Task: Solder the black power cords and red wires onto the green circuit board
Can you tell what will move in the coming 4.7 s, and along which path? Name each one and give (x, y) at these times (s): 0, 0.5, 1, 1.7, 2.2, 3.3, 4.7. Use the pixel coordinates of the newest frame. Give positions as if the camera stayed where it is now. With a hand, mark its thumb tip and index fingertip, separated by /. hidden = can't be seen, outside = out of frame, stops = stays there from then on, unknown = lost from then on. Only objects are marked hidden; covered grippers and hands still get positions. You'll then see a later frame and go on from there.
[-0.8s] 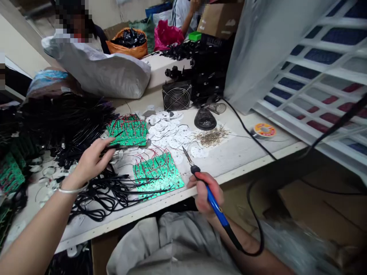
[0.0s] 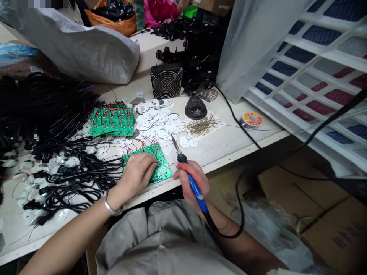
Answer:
blue soldering iron: (193, 186) (179, 185) (211, 210) (200, 203) (207, 204) (208, 200) (211, 184)
left hand: (154, 164)/(157, 165) (155, 171)/(157, 173) (155, 165)/(155, 169) (155, 165)/(155, 169) (155, 165)/(155, 169) (153, 163)/(154, 168) (153, 163)/(154, 168)
right hand: (181, 171)/(177, 166) (163, 172)/(161, 172) (189, 186)/(182, 183) (181, 183)/(176, 182) (188, 183)/(181, 181) (188, 180)/(182, 180) (195, 165)/(190, 161)

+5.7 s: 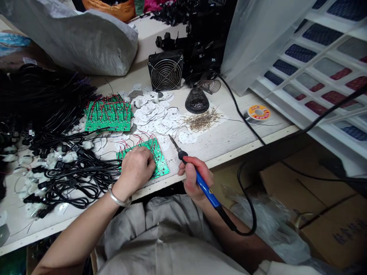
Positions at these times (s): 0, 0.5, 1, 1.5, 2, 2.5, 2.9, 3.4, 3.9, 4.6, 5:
blue soldering iron: (201, 182) (201, 182) (204, 182) (169, 178) (147, 180) (146, 182) (147, 184) (147, 182) (147, 182) (145, 183) (151, 182)
left hand: (150, 159)/(152, 163) (150, 160)/(152, 163) (113, 132)/(114, 131) (121, 151)/(121, 143) (113, 198)/(112, 178) (115, 166)/(117, 167) (118, 167)/(120, 168) (120, 167)/(116, 170) (109, 143)/(113, 143) (113, 162)/(116, 165) (112, 161)/(114, 164)
right hand: (188, 164)/(183, 159) (188, 163)/(184, 159) (191, 164)/(186, 158) (159, 168)/(158, 159) (141, 171)/(130, 162) (141, 173)/(128, 163) (141, 174)/(129, 165) (141, 174)/(130, 166) (143, 173)/(131, 164) (139, 176)/(128, 169) (140, 173)/(134, 169)

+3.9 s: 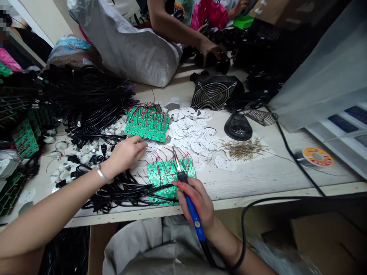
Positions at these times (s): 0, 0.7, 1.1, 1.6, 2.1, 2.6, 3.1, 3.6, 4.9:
left hand: (144, 148)/(145, 148) (144, 169)/(145, 172) (144, 168)/(145, 172) (143, 173)/(142, 177) (143, 172)/(143, 177) stops
right hand: (180, 192)/(177, 181) (178, 195)/(173, 187) (180, 192)/(175, 186) (176, 191)/(170, 191) (171, 189)/(165, 191) (170, 189)/(164, 190) (173, 190)/(167, 190) (172, 189)/(166, 189) (170, 188)/(165, 188)

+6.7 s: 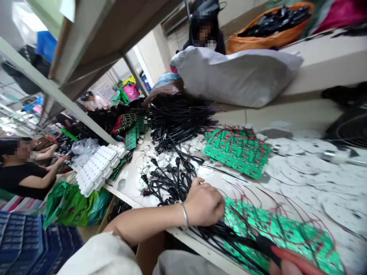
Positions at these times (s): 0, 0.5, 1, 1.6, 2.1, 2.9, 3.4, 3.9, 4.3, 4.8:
left hand: (221, 206)/(218, 207) (222, 209)/(218, 207) (219, 206)/(217, 209) (221, 202)/(219, 208) (227, 188)/(223, 189) (235, 172)/(230, 172) (260, 235)/(254, 237) (235, 212)/(228, 215) (233, 212)/(226, 215) (232, 212)/(225, 215)

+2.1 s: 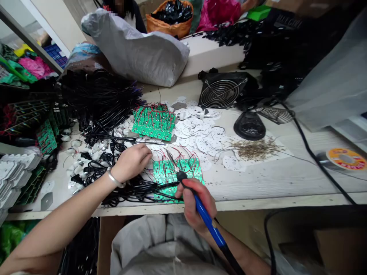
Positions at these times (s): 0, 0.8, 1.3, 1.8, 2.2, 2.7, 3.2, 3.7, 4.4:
blue soldering iron: (201, 209) (231, 222) (233, 227) (225, 222) (210, 214) (201, 211) (207, 212) (203, 209) (213, 205)
left hand: (152, 155)/(151, 157) (154, 140)/(153, 142) (170, 178)/(168, 180) (158, 170)/(156, 174) stops
right hand: (185, 191)/(183, 183) (210, 198)/(211, 191) (211, 201)/(211, 194) (203, 199)/(198, 194) (190, 190)/(185, 191) (183, 188)/(179, 190) (187, 188)/(183, 189) (185, 186)/(181, 187) (191, 181)/(185, 181)

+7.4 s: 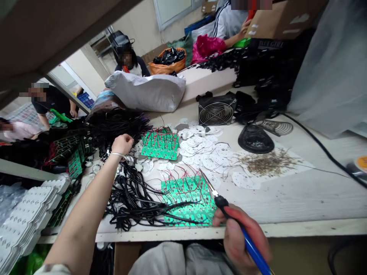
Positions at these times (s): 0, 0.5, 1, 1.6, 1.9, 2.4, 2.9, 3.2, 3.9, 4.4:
blue soldering iron: (247, 241) (242, 235) (237, 236) (232, 254) (221, 242) (235, 261) (259, 248) (260, 251) (252, 250) (248, 244)
black power cord: (125, 164) (125, 164) (135, 181) (144, 197) (145, 194) (141, 194) (133, 185) (136, 181) stops
left hand: (134, 139)/(133, 141) (143, 114)/(141, 114) unknown
right hand: (228, 219)/(225, 209) (225, 214)/(224, 206) (214, 209)/(213, 200) (205, 226)/(201, 224) (201, 216)/(196, 213) (207, 228)/(207, 227) (232, 218)/(227, 210) (230, 220)/(226, 208) (219, 215)/(214, 210) (215, 211)/(209, 213)

